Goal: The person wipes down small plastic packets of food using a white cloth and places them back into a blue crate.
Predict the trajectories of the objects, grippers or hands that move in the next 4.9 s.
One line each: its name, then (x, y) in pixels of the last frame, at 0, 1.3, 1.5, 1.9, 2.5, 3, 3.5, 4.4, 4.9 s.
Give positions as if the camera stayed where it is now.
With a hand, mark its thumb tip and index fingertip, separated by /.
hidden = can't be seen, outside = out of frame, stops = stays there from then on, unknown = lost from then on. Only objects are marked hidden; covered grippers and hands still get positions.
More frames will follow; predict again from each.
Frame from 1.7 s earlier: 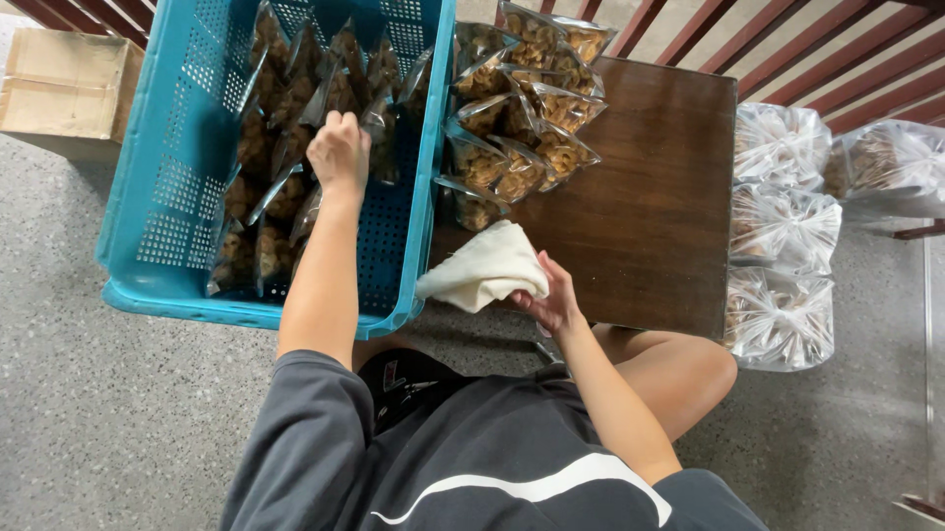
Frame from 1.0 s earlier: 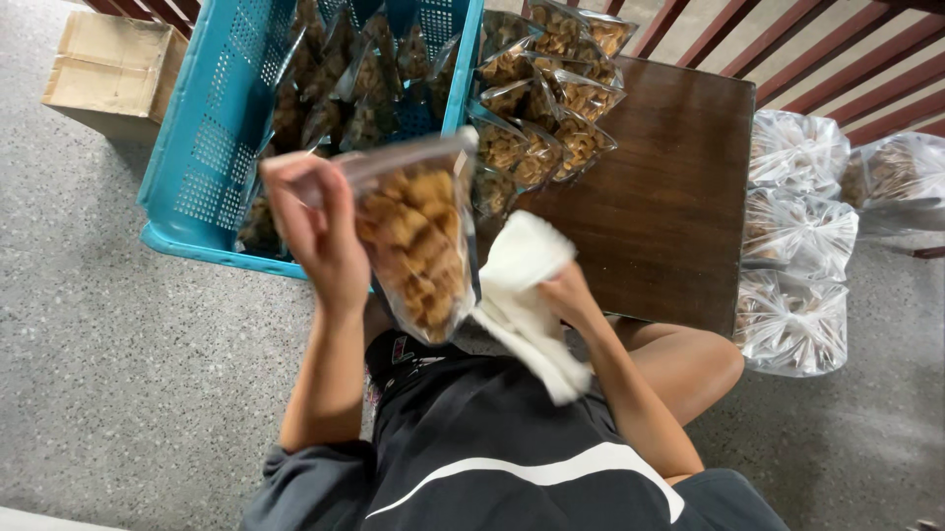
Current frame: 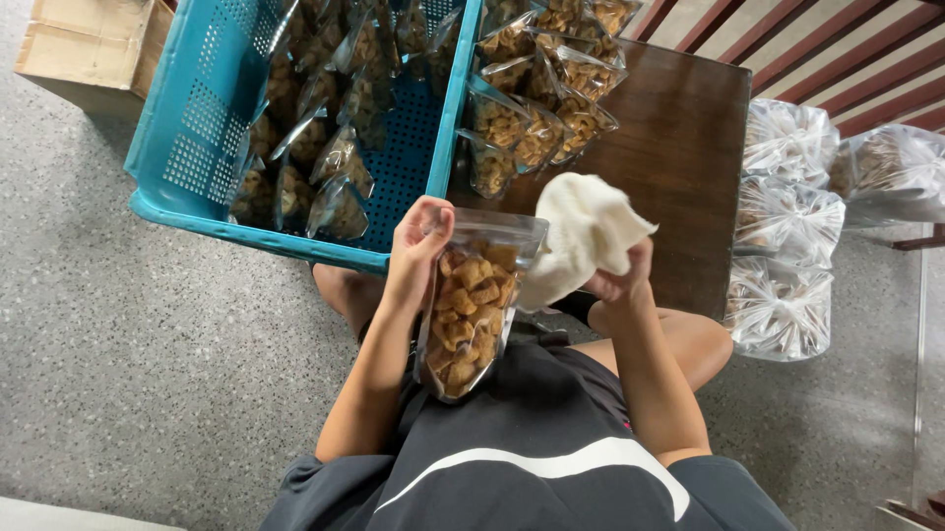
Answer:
white cloth: (585, 233) (532, 222) (499, 241) (507, 262) (524, 255) (506, 260) (504, 264) (514, 265) (544, 272)
clear and silver snack packet: (472, 305) (466, 326) (473, 328) (478, 333) (482, 333) (480, 337) (480, 336) (475, 334) (475, 314)
left hand: (449, 215)/(457, 217) (466, 225)/(478, 221) (479, 225)/(492, 225) (481, 234)/(506, 237) (496, 245)/(507, 233) (498, 246)/(512, 226) (488, 235)/(500, 235) (477, 252)/(484, 231) (465, 231)/(465, 235)
right hand: (584, 226)/(565, 204) (517, 277)/(506, 228) (513, 242)/(513, 221) (529, 264)/(491, 251) (543, 260)/(527, 245) (514, 287)/(503, 238) (512, 279)/(505, 239) (502, 263)/(492, 238) (537, 271)/(527, 258)

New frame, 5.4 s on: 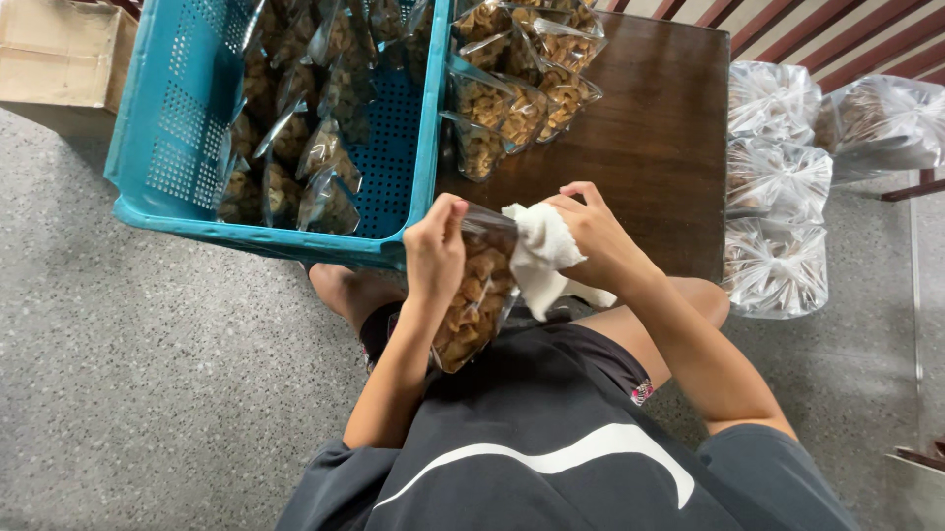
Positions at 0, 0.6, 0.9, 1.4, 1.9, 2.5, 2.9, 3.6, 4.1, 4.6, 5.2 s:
white cloth: (543, 254) (583, 244) (525, 235) (518, 217) (532, 248) (508, 282) (563, 286) (535, 249) (505, 284) (533, 301) (613, 317)
clear and silver snack packet: (475, 291) (527, 260) (490, 219) (498, 241) (515, 202) (440, 204) (467, 199) (507, 210) (479, 183) (513, 195) (582, 260)
left hand: (462, 205)/(463, 207) (527, 216)/(497, 199) (450, 201)/(493, 176) (489, 275)/(503, 199) (477, 269)/(507, 184) (431, 255)/(455, 229) (391, 219)/(432, 218) (509, 272)/(497, 195) (455, 228)/(447, 160) (498, 215)/(478, 149) (578, 239)/(595, 209)
right hand: (542, 258)/(529, 230) (530, 248)/(524, 220) (495, 296)/(484, 251) (478, 272)/(507, 174) (491, 280)/(549, 213) (503, 266)/(508, 220) (543, 248)/(555, 225) (512, 240)/(532, 187) (471, 290)/(486, 228) (510, 295)/(527, 256) (615, 274)/(599, 230)

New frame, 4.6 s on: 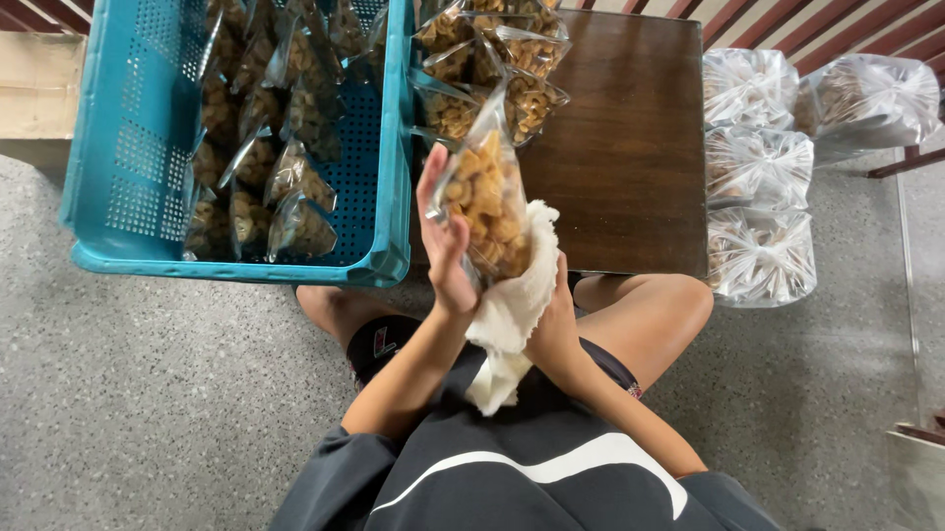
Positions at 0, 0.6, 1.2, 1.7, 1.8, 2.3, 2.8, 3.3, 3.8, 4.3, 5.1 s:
white cloth: (515, 302) (599, 314) (538, 227) (521, 230) (510, 241) (466, 286) (529, 281) (570, 257) (549, 269) (506, 248) (507, 261)
clear and silver snack packet: (481, 199) (562, 256) (516, 157) (497, 157) stops
clear and silver snack packet: (301, 230) (301, 230) (301, 230) (301, 230) (307, 223) (299, 189) (409, 287) (468, 318) (481, 317) (475, 327) (484, 322)
left hand: (461, 222)/(444, 154) (553, 238)/(572, 205) (521, 209)/(499, 179) (322, 229)/(270, 222) (311, 250)/(274, 239) (266, 177)/(256, 184) (335, 196)/(331, 198) (461, 221)/(463, 226) (497, 242)/(487, 225) (486, 247)/(487, 236) (482, 245)/(489, 235)
right hand: (493, 297)/(505, 258) (598, 270)/(582, 225) (530, 176)/(535, 157) (543, 185)/(535, 189) (541, 200)/(517, 207) (497, 269)/(485, 254) (559, 252)/(563, 241) (584, 249)/(582, 217) (553, 265)/(581, 217) (496, 286)/(503, 243) (509, 254)/(504, 242)

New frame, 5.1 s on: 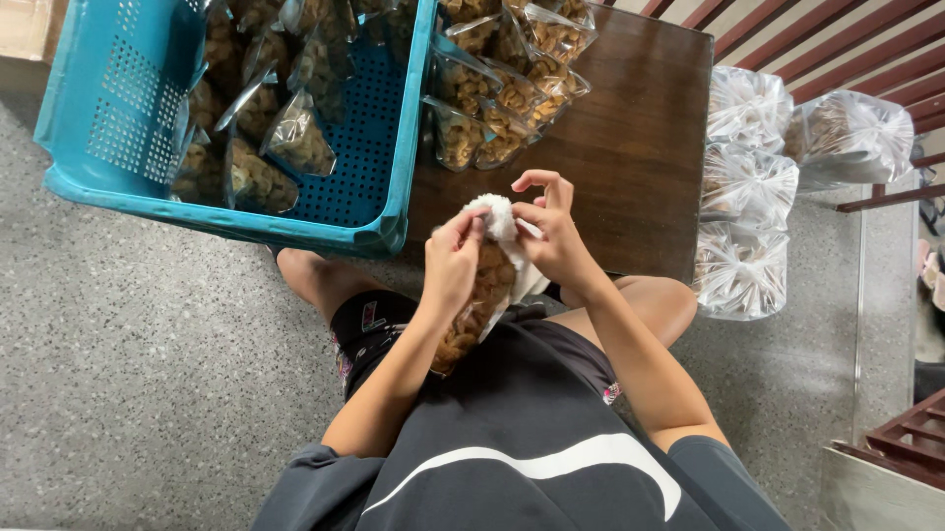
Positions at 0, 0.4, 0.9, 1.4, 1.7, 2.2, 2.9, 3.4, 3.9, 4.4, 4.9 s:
white cloth: (505, 239) (499, 228) (509, 232) (510, 229) (509, 235) (516, 239) (515, 247) (517, 237) (542, 232) (524, 219) (486, 241)
clear and silver snack packet: (477, 299) (481, 294) (486, 294) (489, 297) (490, 282) (486, 303) (475, 282) (477, 273) (496, 223) (499, 234) (476, 163)
left hand: (481, 220)/(490, 212) (483, 227)/(495, 216) (491, 224)/(505, 219) (493, 222)/(505, 226) (481, 214)/(500, 221) (506, 241)/(507, 230) (467, 201)/(474, 200) (462, 188)/(468, 196) (512, 249)/(493, 213) (499, 253)/(508, 208) (424, 193)/(477, 184)
right hand: (508, 233)/(504, 219) (511, 236)/(510, 225) (510, 265)/(500, 240) (525, 261)/(509, 227) (530, 265)/(531, 241) (538, 271)/(527, 238) (533, 253)/(536, 236) (535, 251)/(538, 232) (554, 220)/(535, 218) (508, 256)/(528, 185) (479, 269)/(539, 212)

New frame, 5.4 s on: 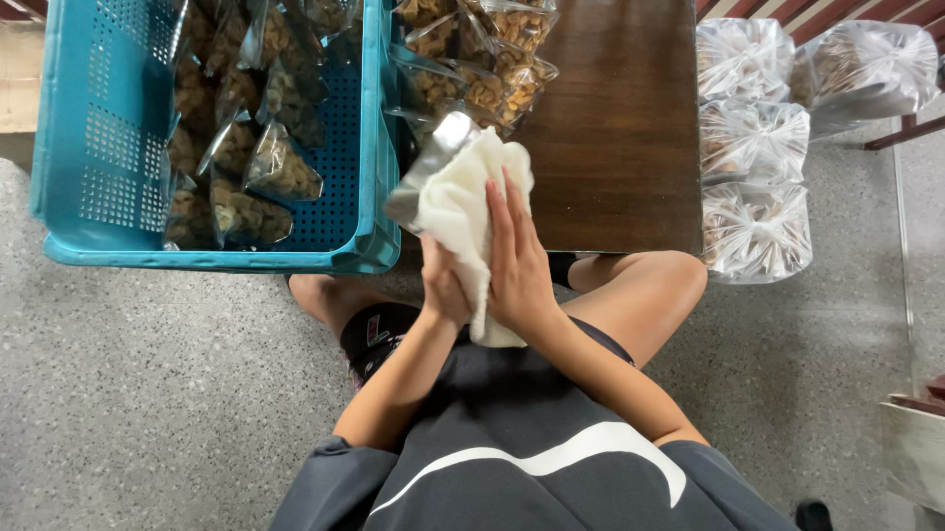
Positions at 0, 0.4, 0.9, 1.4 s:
white cloth: (470, 214) (504, 246) (543, 233) (499, 216)
clear and silver snack packet: (437, 180) (431, 182) (470, 172) (469, 181)
left hand: (467, 235)/(462, 198) (367, 195)/(408, 182) (442, 187)/(461, 160) (460, 222)/(476, 184)
right hand: (466, 254)/(501, 185) (518, 250)/(522, 197) (489, 308)/(479, 263) (478, 238)/(517, 186)

